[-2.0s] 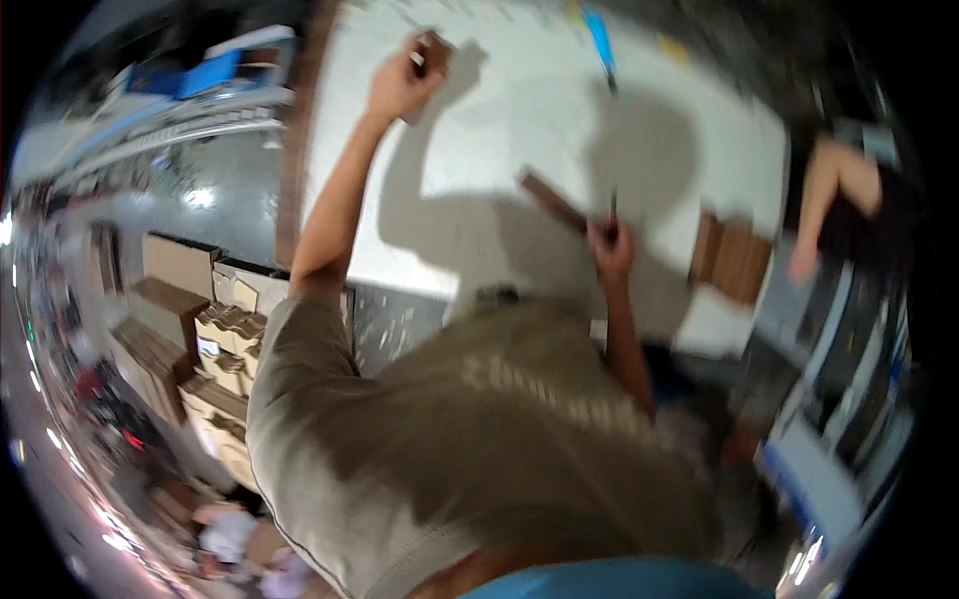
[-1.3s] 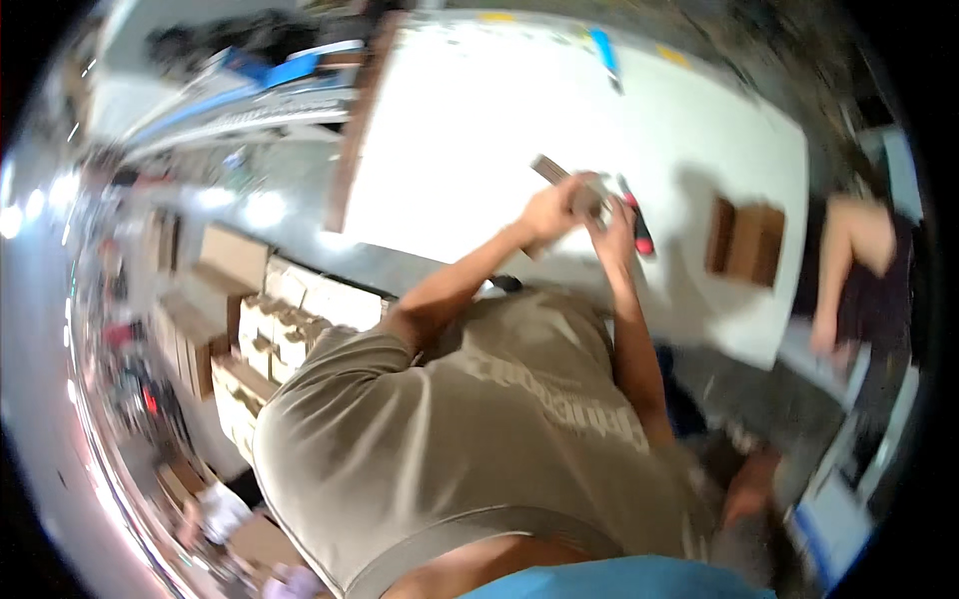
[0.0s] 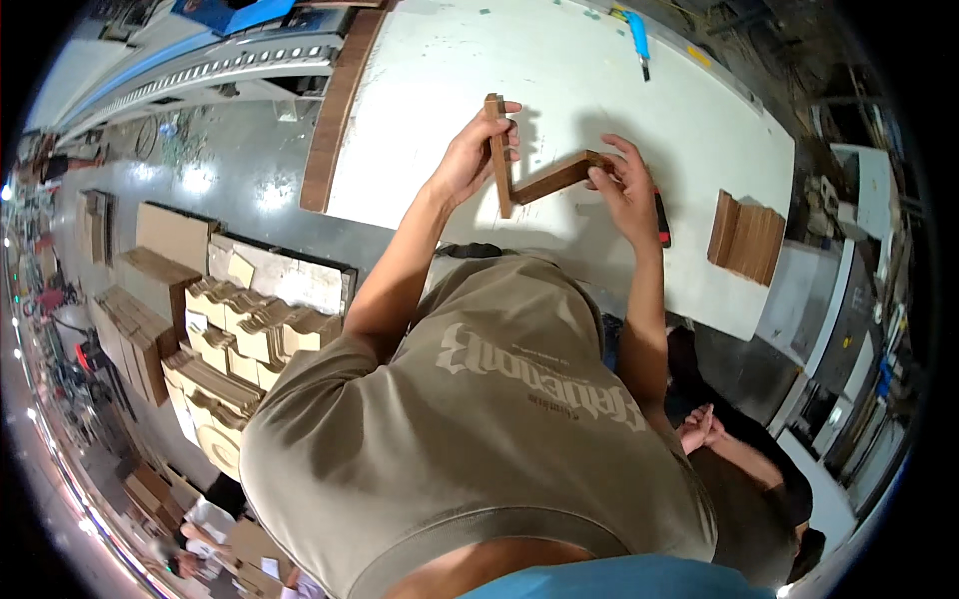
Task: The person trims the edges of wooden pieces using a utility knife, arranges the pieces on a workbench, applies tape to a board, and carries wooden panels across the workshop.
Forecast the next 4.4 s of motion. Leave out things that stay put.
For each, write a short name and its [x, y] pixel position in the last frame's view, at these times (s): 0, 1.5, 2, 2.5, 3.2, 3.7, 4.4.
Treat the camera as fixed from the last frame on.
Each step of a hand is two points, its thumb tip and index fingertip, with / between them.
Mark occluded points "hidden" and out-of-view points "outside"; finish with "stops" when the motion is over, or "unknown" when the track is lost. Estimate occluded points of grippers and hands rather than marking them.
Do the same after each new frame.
red and black utility knife: [662, 223] [662, 223] [662, 223] [643, 261] [596, 344] [597, 318] [592, 306]
pair of brown wooden strips: [524, 177] [512, 167] [555, 180] [583, 228] [598, 263] stops
left hand: [501, 117]/[518, 113] [525, 175]/[519, 137] [558, 196]/[561, 165] [583, 248]/[599, 240] [596, 280]/[612, 271] [595, 279]/[605, 262] [588, 283]/[607, 268]
right hand: [595, 168]/[595, 144] [527, 154]/[525, 119] [570, 189]/[578, 162] [617, 272]/[630, 274] [570, 325]/[587, 318] [566, 299]/[580, 305] [562, 286]/[579, 289]

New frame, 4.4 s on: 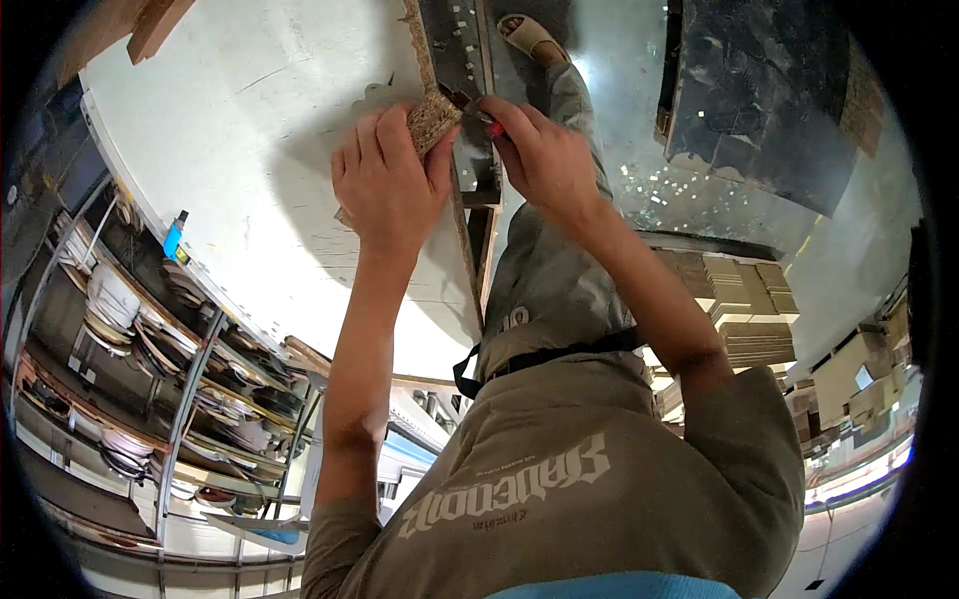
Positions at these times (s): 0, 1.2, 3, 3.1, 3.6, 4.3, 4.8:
red and black utility knife: [491, 126] [478, 125] [524, 106] [524, 99] [250, 522] [249, 572] [180, 512]
pair of brown wooden strips: [405, 150] [408, 155] [413, 146] [413, 144] [240, 435] [253, 528] [271, 534]
left hand: [456, 125]/[404, 107] [449, 138]/[408, 113] [448, 128]/[408, 103] [447, 133]/[407, 108] [243, 468]/[208, 384] [264, 534]/[231, 521] [256, 536]/[233, 520]
right hand: [497, 137]/[488, 102] [479, 138]/[467, 99] [493, 107]/[496, 85] [490, 113]/[495, 90] [297, 451]/[229, 455] [240, 524]/[218, 530] [181, 468]/[174, 451]

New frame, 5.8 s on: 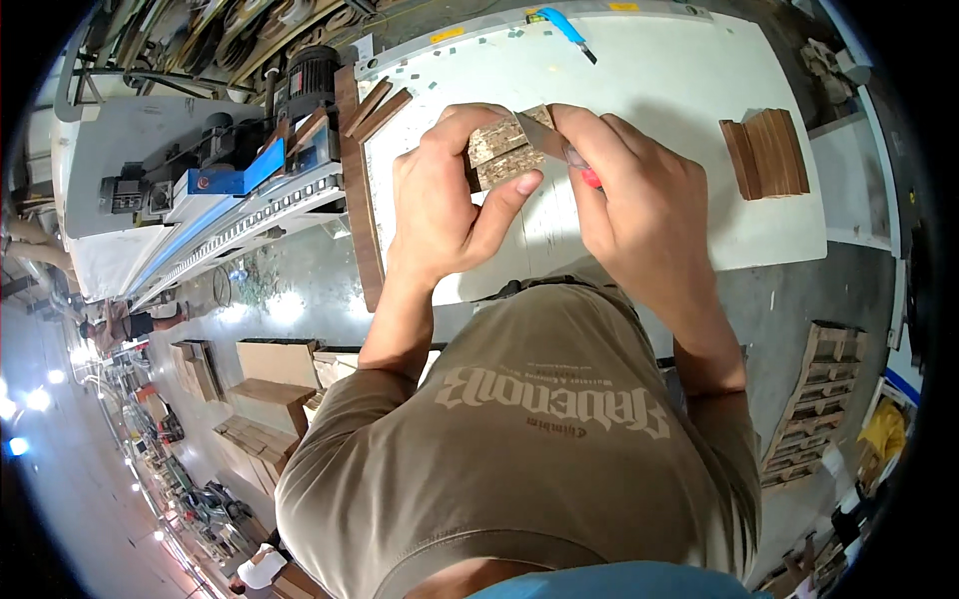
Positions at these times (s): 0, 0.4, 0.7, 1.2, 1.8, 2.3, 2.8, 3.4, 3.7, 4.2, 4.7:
red and black utility knife: [581, 166] [588, 165] [625, 134] [593, 122] [591, 158] [590, 181] [588, 204] stops
pair of brown wooden strips: [506, 150] [509, 167] [487, 158] [495, 208] [502, 190] [499, 181] [619, 177] [743, 163] [737, 166] hidden hidden
bundle of brown wooden strips: [376, 111] [376, 111] [376, 111] [376, 111] [376, 111] [376, 111] [376, 111] [376, 111] [388, 106] [404, 138] [411, 133]
left hand: [542, 178]/[489, 116] [537, 190]/[502, 137] [502, 175]/[479, 108] [438, 141]/[513, 107] [445, 114]/[473, 84] [438, 117]/[464, 109] [559, 164]/[542, 146] [462, 155]/[431, 120] [412, 111]/[374, 90] [443, 143]/[423, 128] [449, 143]/[432, 127]
right hand: [581, 160]/[562, 127] [585, 151]/[565, 131] [614, 134]/[603, 122] [529, 116]/[511, 103] [565, 155]/[578, 166] [556, 159]/[535, 166] [627, 206]/[632, 190] [748, 175]/[759, 167] [651, 164]/[655, 151] [308, 106]/[308, 95] [304, 127]/[300, 123]

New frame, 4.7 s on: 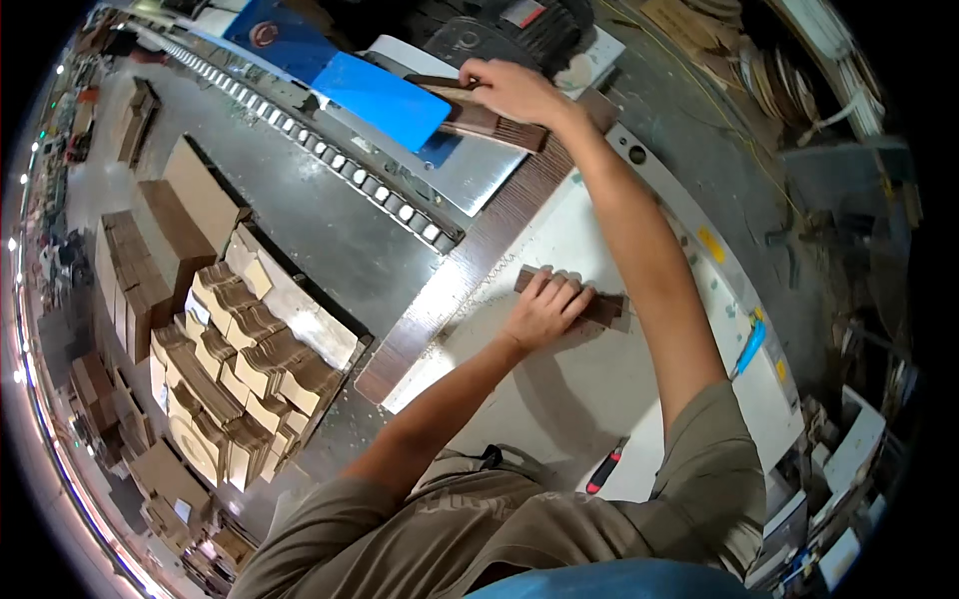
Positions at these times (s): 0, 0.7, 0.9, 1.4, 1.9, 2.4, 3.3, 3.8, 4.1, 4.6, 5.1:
blue utility knife: [749, 347] [749, 347] [749, 347] [749, 347] [749, 347] [720, 348] [648, 384] stops
long silver spirit level: [749, 310] [749, 310] [749, 310] [749, 310] [749, 310] [749, 310] [754, 290] [773, 303] [782, 296] [669, 208] [660, 218]
bundle of brown wooden strips: [575, 298] [566, 299] [572, 301] [583, 301] [593, 302] stops
small bunch of brown wooden strips: [487, 120] [495, 200] [536, 233] [583, 279] hidden hidden hidden hidden hidden hidden hidden
left hand: [581, 318]/[588, 288] [573, 318]/[584, 286] [574, 318]/[591, 297] [572, 336]/[584, 288] [568, 327]/[579, 279] [570, 327]/[582, 280] [576, 325]/[584, 277] stops
right hand: [469, 98]/[467, 79] [531, 228]/[529, 205] [577, 262]/[581, 246] [612, 324]/[613, 307] [699, 273]/[725, 253] [705, 352]/[718, 336] [734, 270]/[749, 244] [749, 272]/[766, 238] [746, 261]/[760, 223] [613, 174]/[628, 139] [596, 176]/[613, 137]

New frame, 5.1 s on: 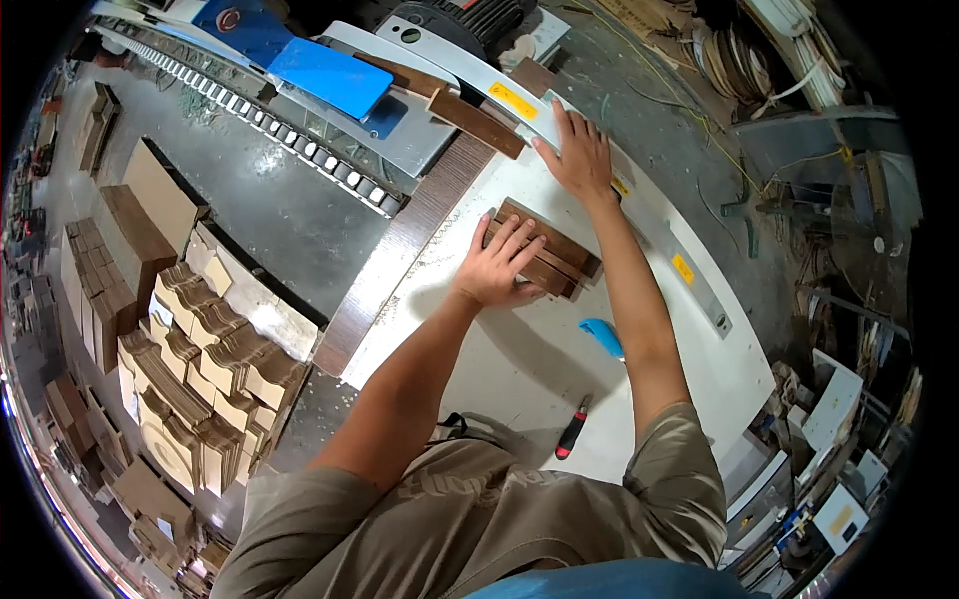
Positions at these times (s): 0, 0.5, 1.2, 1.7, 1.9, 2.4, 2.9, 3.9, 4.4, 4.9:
blue utility knife: [604, 337] [604, 337] [595, 371] [579, 397] [577, 393] [558, 396] [550, 408] [544, 424] stops
bundle of brown wooden strips: [542, 252] [532, 253] [539, 316] [539, 316] [539, 316] [539, 316] [539, 316] [520, 405] [514, 410] [534, 387]
brown wooden strip: [477, 123] [477, 123] [534, 171] [506, 269] [489, 310] [483, 373] [513, 309] [503, 355] hidden hidden
left hand: [534, 290]/[542, 241] [539, 284]/[540, 236] [509, 198]/[517, 164] [491, 313]/[508, 259] [483, 312]/[516, 294] [467, 377]/[507, 336] [506, 327]/[502, 303] [506, 348]/[503, 344] [501, 362]/[502, 337] [522, 378]/[509, 385]
right hand: [543, 141]/[559, 104] [543, 253]/[560, 228] [581, 361]/[594, 342] [558, 401]/[558, 394] [556, 394]/[565, 383] [537, 406]/[549, 390] [534, 406]/[560, 398] [538, 391]/[538, 368] [507, 398]/[530, 380] [495, 378]/[539, 382]

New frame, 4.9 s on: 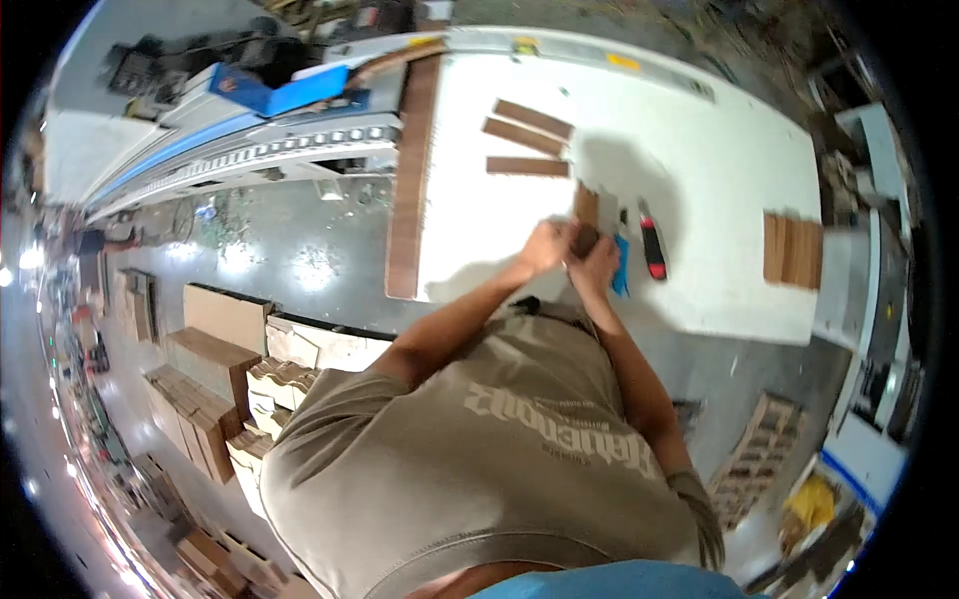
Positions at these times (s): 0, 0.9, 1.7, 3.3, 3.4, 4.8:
bundle of brown wooden strips: [584, 219] [574, 217] [580, 214] [547, 232] [548, 230] [552, 224]
left hand: [573, 223]/[572, 244] [565, 218]/[561, 206] [545, 196]/[538, 182] [550, 260]/[542, 206] [552, 258]/[545, 203] [572, 252]/[551, 201]
right hand: [559, 250]/[599, 234] [551, 248]/[586, 231] [553, 248]/[595, 229] [570, 272]/[605, 226] [567, 273]/[599, 224] [562, 261]/[590, 216]

